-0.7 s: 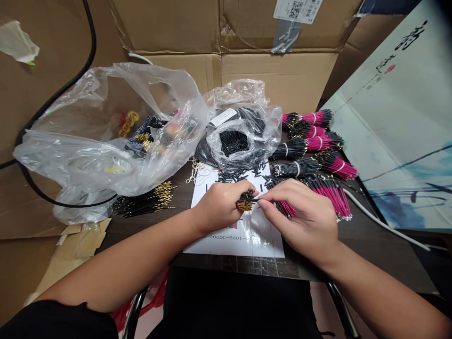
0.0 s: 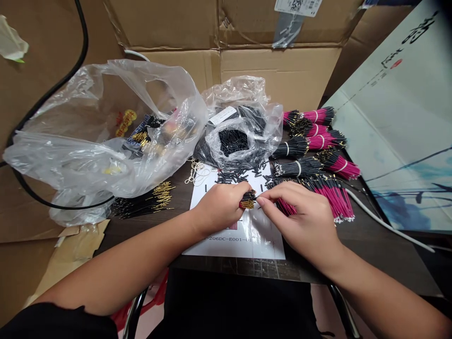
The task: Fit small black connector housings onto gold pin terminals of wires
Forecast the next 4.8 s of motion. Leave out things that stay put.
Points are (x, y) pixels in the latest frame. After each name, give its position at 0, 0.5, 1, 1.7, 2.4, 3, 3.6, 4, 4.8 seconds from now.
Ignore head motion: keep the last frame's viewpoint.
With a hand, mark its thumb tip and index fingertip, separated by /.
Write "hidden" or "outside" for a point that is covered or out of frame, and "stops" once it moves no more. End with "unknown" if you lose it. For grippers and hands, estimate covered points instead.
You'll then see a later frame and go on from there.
bundle of gold-pin wires: (247, 200) (252, 206) (255, 206) (244, 197) (240, 197) (239, 197) (255, 226) (242, 206) (233, 190)
small black connector housing: (254, 199) (257, 196) (264, 203) hidden hidden hidden hidden hidden hidden
left hand: (242, 201)/(249, 197) (248, 209)/(256, 204) (265, 216)/(262, 217) (268, 203)/(252, 219) (267, 204)/(250, 224) (266, 204)/(251, 228) (272, 234)/(262, 245) (255, 204)/(244, 210) (249, 188)/(246, 187)
right hand: (264, 202)/(260, 201) (265, 203)/(259, 194) (267, 211)/(268, 203) (256, 227)/(255, 190) (249, 224)/(257, 213) (250, 230)/(250, 211) (250, 183)/(248, 177) (244, 182)/(245, 184) (262, 187)/(249, 181)

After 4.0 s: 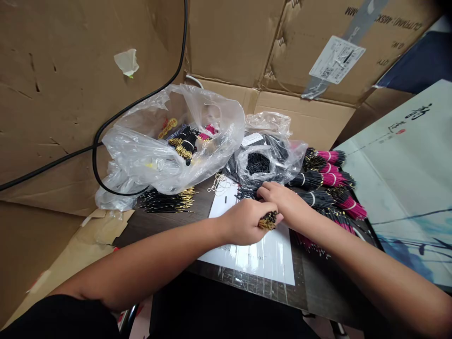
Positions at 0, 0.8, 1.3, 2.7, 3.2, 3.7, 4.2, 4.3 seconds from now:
bundle of gold-pin wires: (268, 221) (261, 205) (260, 208) (258, 201) (262, 207) (271, 221) stops
small black connector housing: hidden (277, 198) (281, 202) (277, 196) (288, 198) (282, 215) stops
left hand: (281, 222)/(268, 226) (278, 206)/(272, 205) (279, 208)/(275, 207) (276, 202)/(273, 198) (284, 214)/(275, 205) (279, 224)/(274, 219) (277, 224)/(271, 222) (277, 225)/(271, 224)
right hand: (264, 200)/(264, 202) (288, 208)/(278, 201) (293, 207)/(284, 204) (282, 204)/(278, 196) (295, 204)/(294, 200) (289, 223)/(286, 219) stops

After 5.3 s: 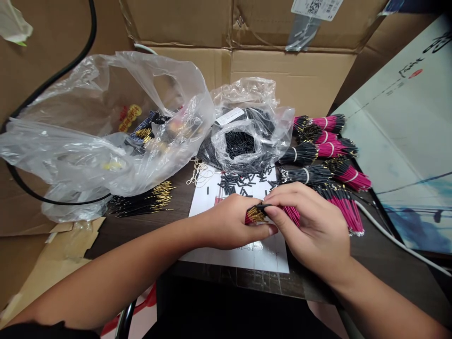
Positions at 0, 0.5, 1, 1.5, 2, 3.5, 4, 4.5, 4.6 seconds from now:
bundle of gold-pin wires: (255, 215) (254, 215) (254, 220) (255, 223) (255, 224) (255, 219) stops
left hand: (274, 230)/(261, 230) (259, 227)/(257, 230) (256, 231)/(254, 232) (254, 234)/(253, 234) (255, 227)/(269, 214) (249, 214)/(258, 187) (252, 214)/(259, 186) stops
right hand: (272, 211)/(266, 206) (273, 212)/(268, 207) (271, 215)/(265, 210) (278, 221)/(265, 219) (277, 235)/(264, 225) (282, 241)/(262, 233) (279, 241)/(262, 234) (270, 234)/(262, 227) (270, 232)/(262, 225)

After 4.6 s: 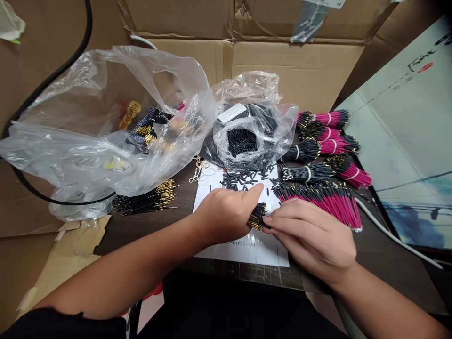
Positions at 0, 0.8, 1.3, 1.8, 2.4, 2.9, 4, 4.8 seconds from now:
left hand: (258, 212)/(262, 187) (257, 216)/(261, 199) (262, 230)/(268, 231) (258, 229)/(265, 233) (259, 228)/(263, 232) (258, 223)/(267, 219) (250, 211)/(264, 191) (252, 215)/(266, 193)
right hand: (273, 231)/(266, 225) (273, 226)/(259, 217) (278, 227)/(272, 221) (284, 226)/(279, 219) (282, 222)/(273, 216) (277, 223)/(267, 216) (264, 233)/(255, 215) (273, 236)/(262, 223)

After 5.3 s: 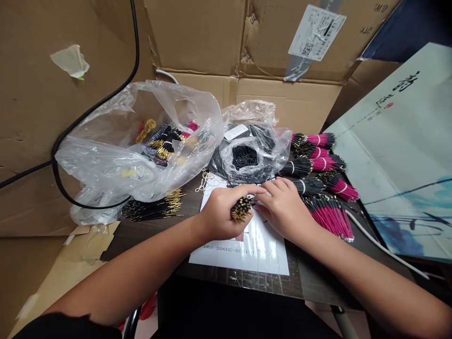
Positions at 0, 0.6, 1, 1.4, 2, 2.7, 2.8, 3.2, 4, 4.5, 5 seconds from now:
bundle of gold-pin wires: (242, 209) (239, 212) (248, 217) (249, 215) (257, 220) (256, 216) (256, 215) (256, 215) (258, 216) (252, 206) (251, 206)
small black connector housing: hidden (265, 202) (265, 207) (267, 209) (267, 224) (264, 219) (264, 218) (263, 218) hidden hidden hidden
left hand: (246, 209)/(265, 192) (257, 210)/(260, 199) (261, 214)/(262, 214) (266, 213)/(262, 214) (262, 221)/(267, 219) (256, 217)/(261, 211) (255, 216)/(260, 210) (255, 216)/(259, 209) (253, 215)/(256, 208) (273, 219)/(256, 223) (273, 219)/(260, 223)
right hand: (258, 203)/(257, 201) (271, 203)/(268, 204) (270, 213)/(267, 208) (271, 213)/(269, 209) (273, 229)/(272, 223) (272, 225)/(272, 221) (273, 226)/(273, 222) (272, 225)/(272, 222) (269, 224)/(267, 219) (250, 244)/(263, 196) (248, 239)/(255, 215)

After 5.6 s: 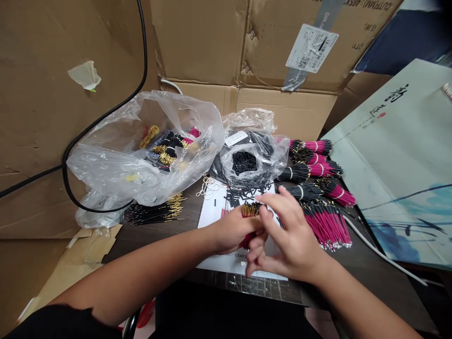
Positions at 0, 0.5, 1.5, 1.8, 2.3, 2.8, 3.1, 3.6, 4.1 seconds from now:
bundle of gold-pin wires: (250, 211) (264, 248) (261, 245) (253, 224) (249, 217) (251, 218) (252, 220) stops
left hand: (275, 217)/(257, 238) (275, 252)/(256, 251) (275, 246)/(255, 245) (265, 222)/(251, 228) (264, 216)/(260, 220) (266, 217)/(263, 218) (265, 218)/(262, 219) (264, 219)/(258, 217) (261, 218)/(262, 217)
right hand: (253, 261)/(259, 208) (240, 202)/(227, 198) (238, 198)/(237, 198) (249, 197)/(246, 195) (275, 219)/(268, 209) (277, 215)/(271, 207) (274, 217)/(271, 209) (273, 215)/(264, 206) (272, 217)/(268, 211)

